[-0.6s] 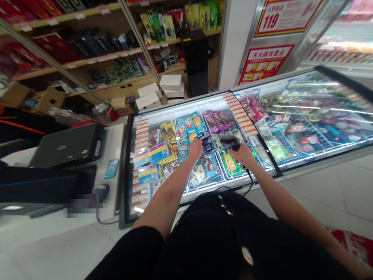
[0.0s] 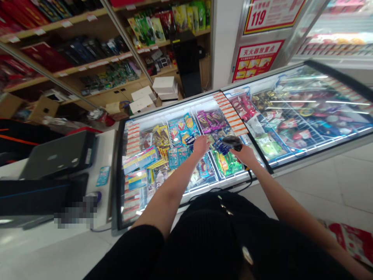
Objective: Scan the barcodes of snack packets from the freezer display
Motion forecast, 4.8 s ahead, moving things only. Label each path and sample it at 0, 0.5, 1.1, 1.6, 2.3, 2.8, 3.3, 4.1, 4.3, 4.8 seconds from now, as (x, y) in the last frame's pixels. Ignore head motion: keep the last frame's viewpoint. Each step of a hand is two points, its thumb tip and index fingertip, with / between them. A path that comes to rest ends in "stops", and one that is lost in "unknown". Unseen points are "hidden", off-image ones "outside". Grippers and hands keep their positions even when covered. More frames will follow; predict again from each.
black handheld barcode scanner: (233, 142) (243, 140) (242, 139) (242, 139) (228, 140) (219, 142) (220, 145) (240, 145) (244, 145) (247, 143)
dark blue snack packet: (220, 145) (227, 147) (226, 145) (226, 145) (209, 146) (200, 147) hidden hidden hidden hidden
dark blue snack packet: hidden hidden hidden hidden hidden hidden (195, 144) (223, 146) (228, 146) (229, 146)
left hand: (210, 142)/(208, 140) (223, 147)/(220, 145) (220, 142)/(219, 141) (220, 142)/(219, 141) (205, 149)/(205, 149) (195, 149)/(195, 148) (194, 148)/(193, 147) (221, 149)/(217, 146) (226, 152)/(222, 148) (225, 148)/(224, 146)
right hand: (230, 150)/(234, 152) (240, 148)/(243, 150) (240, 146)/(244, 149) (240, 146)/(243, 149) (226, 148)/(230, 150) (216, 150)/(221, 150) (217, 152)/(221, 153) (237, 153)/(240, 155) (240, 152)/(244, 154) (243, 151)/(247, 153)

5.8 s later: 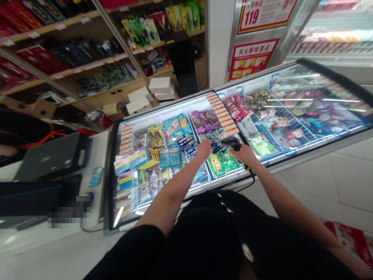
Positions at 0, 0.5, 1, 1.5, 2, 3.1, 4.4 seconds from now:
black handheld barcode scanner: (232, 142) (217, 144) (208, 146) (209, 149) (221, 147) (235, 142) (223, 143)
dark blue snack packet: (216, 145) (198, 148) (191, 149) hidden hidden hidden hidden
dark blue snack packet: hidden hidden hidden (188, 149) (207, 145) (218, 147) (207, 146)
left hand: (212, 147)/(211, 145) (197, 152)/(196, 150) (186, 153)/(185, 150) (187, 152)/(186, 151) (198, 149)/(197, 147) (213, 147)/(212, 149) (202, 150)/(202, 150)
right hand: (229, 150)/(234, 154) (215, 151)/(219, 154) (206, 153)/(211, 155) (206, 156)/(211, 158) (217, 154)/(222, 157) (232, 150)/(236, 153) (220, 152)/(225, 154)

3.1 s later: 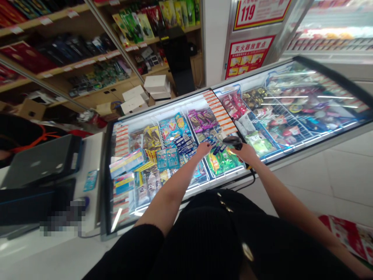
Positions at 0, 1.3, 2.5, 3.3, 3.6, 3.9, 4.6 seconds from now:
black handheld barcode scanner: (234, 142) (221, 143) (206, 147) (228, 146) (235, 144) stops
dark blue snack packet: (216, 147) (205, 146) (189, 150) hidden hidden hidden hidden
dark blue snack packet: hidden hidden hidden (213, 148) (219, 147) (220, 147) (216, 143)
left hand: (211, 146)/(211, 148) (200, 150)/(201, 150) (186, 157)/(184, 156) (207, 151)/(206, 149) (216, 153)/(213, 149) (216, 152)/(215, 149) (212, 147)/(212, 145)
right hand: (230, 150)/(234, 152) (219, 152)/(223, 154) (204, 156)/(209, 157) (224, 153)/(229, 156) (231, 152)/(235, 154) stops

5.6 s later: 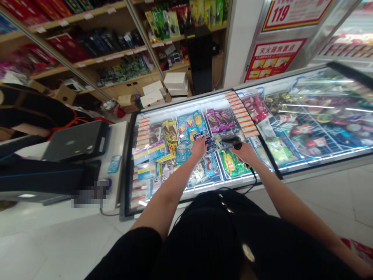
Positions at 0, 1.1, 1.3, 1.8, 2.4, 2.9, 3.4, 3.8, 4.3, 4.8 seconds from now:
black handheld barcode scanner: (233, 142) (242, 148) (253, 148) (268, 146) (265, 147) (264, 147) (252, 144) (237, 143) (229, 145) (245, 144)
dark blue snack packet: hidden hidden (229, 142) (246, 148) (241, 144) (239, 144) (230, 143) (210, 145) hidden hidden
left hand: (207, 144)/(207, 141) (213, 139)/(212, 137) (224, 142)/(223, 139) (245, 152)/(240, 147) (235, 148)/(235, 145) (235, 147)/(235, 144) (226, 146)/(226, 144) (207, 146)/(207, 143) (198, 145)/(198, 142) (212, 141)/(211, 139)
right hand: (230, 148)/(235, 150) (238, 155)/(242, 158) (247, 156)/(251, 158) (263, 154)/(266, 156) (261, 154)/(264, 157) (259, 155)/(262, 158) (247, 152)/(251, 154) (233, 151)/(237, 152) (226, 152)/(230, 154) (240, 152)/(244, 155)

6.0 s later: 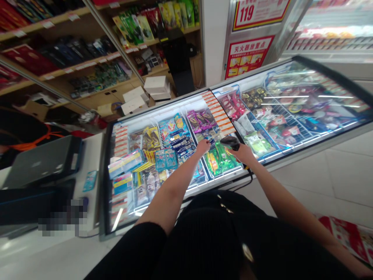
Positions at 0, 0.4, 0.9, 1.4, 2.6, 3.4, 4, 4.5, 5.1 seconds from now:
black handheld barcode scanner: (231, 142) (231, 143) (223, 142) (210, 145) (222, 143) (231, 140) (225, 141) (222, 143) (209, 148)
dark blue snack packet: (212, 143) (212, 144) (208, 145) (190, 149) hidden hidden hidden hidden hidden
dark blue snack packet: hidden hidden hidden hidden (205, 143) (212, 141) (209, 143) (207, 144) (188, 151)
left hand: (210, 143)/(210, 144) (209, 143)/(210, 144) (203, 145)/(204, 144) (186, 149)/(187, 147) (199, 143)/(199, 141) (207, 142)/(207, 142) (205, 142)/(205, 141) (202, 143)/(202, 142) (186, 155)/(187, 151)
right hand: (227, 150)/(232, 152) (227, 151)/(232, 153) (220, 151)/(225, 152) (207, 153)/(212, 154) (218, 151)/(222, 154) (226, 148)/(232, 150) (223, 149)/(227, 151) (219, 151)/(223, 152) (206, 157)/(211, 157)

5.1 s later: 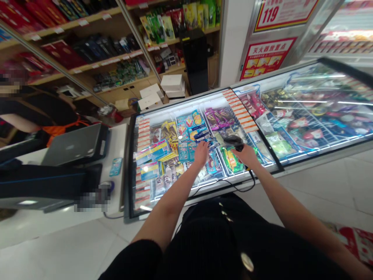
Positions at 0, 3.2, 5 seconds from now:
black handheld barcode scanner: (235, 142) (236, 143) (219, 142)
right hand: (232, 150)/(235, 151) (233, 143)/(234, 145) (217, 140)/(218, 142)

